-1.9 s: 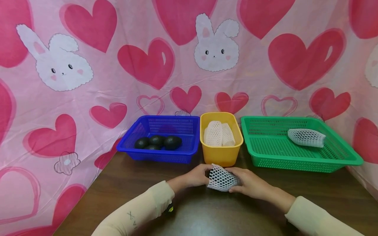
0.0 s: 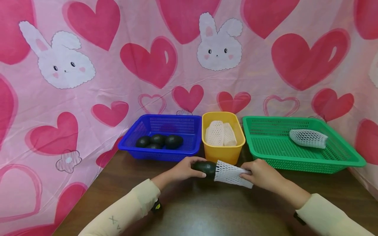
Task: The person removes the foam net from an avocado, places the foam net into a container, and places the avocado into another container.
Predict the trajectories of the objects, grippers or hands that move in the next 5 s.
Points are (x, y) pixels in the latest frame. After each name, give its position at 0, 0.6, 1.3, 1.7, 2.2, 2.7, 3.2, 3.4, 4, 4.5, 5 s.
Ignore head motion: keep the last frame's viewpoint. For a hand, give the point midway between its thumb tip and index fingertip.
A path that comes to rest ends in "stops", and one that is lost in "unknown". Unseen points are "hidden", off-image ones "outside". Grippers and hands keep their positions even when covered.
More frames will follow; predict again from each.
white foam net: (233, 174) (240, 163) (237, 129) (233, 123) (230, 124) (225, 127) (223, 129) stops
right hand: (241, 177) (249, 167) (247, 134) (240, 126) (237, 127) (231, 130) (227, 133) (227, 134) (230, 135) stops

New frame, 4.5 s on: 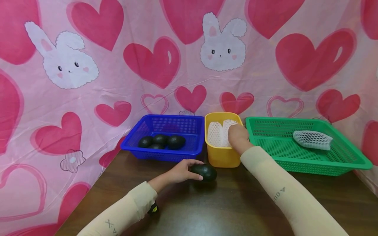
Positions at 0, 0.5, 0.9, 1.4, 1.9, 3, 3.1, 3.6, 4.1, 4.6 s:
dark green avocado: (203, 172) (204, 171) (201, 168) (197, 162) (187, 147) (176, 137) (176, 138) (175, 143) (172, 145) (171, 146)
left hand: (204, 173) (204, 172) (201, 168) (198, 161) (187, 146) (177, 137) (178, 139) (177, 144) (176, 146) (176, 147)
right hand: (234, 135) (235, 134) (235, 131) (237, 129) (227, 134) (199, 160) (198, 161) (195, 158) (195, 155) (195, 155)

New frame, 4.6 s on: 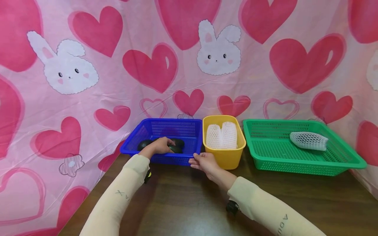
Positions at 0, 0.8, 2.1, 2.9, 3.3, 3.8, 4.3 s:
left hand: (175, 151) (171, 151) (168, 150) (173, 137) (188, 136) (216, 146) (238, 159)
right hand: (194, 157) (193, 157) (194, 158) (213, 156) (230, 145) (250, 136) (272, 129)

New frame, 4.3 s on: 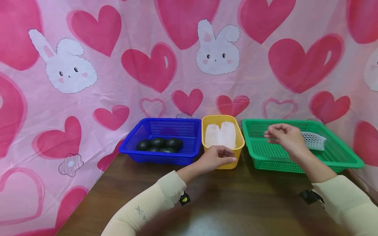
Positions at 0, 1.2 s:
white foam net: (311, 140) (300, 140)
left hand: (236, 159) (258, 160)
right hand: (271, 129) (306, 132)

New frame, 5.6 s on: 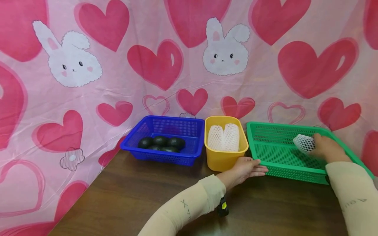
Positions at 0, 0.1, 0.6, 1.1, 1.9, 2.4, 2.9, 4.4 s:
dark green avocado: (308, 145) (308, 142) (303, 134) (295, 134) (273, 146) (256, 164) (242, 177) (229, 190)
white foam net: (305, 144) (305, 141) (299, 133) (291, 133) (269, 145) (251, 162) (238, 177) (225, 189)
left hand: (263, 163) (263, 163) (261, 164) (255, 169) (232, 164) (219, 163) (214, 168) (214, 184)
right hand: (315, 147) (314, 146) (307, 137) (297, 137) (273, 149) (255, 165) (242, 180) (228, 192)

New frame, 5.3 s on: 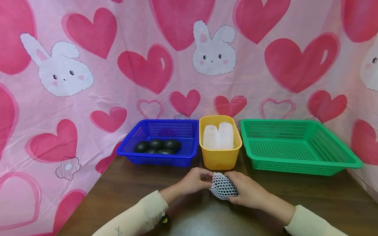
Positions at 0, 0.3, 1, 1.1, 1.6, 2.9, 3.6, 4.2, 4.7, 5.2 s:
dark green avocado: (226, 186) (226, 186) (224, 187) (224, 187) (224, 186) (215, 183) (209, 181) (205, 177) (203, 177) (201, 178)
white foam net: (223, 186) (223, 186) (223, 186) (223, 186) (224, 186) (222, 184) (225, 184) (234, 175) (238, 163) (234, 145)
left hand: (215, 185) (216, 186) (219, 189) (219, 189) (216, 189) (211, 185) (208, 183) (203, 180) (200, 179) (199, 180)
right hand: (226, 190) (226, 190) (225, 190) (226, 190) (227, 190) (229, 189) (235, 189) (243, 178) (248, 168) (245, 150)

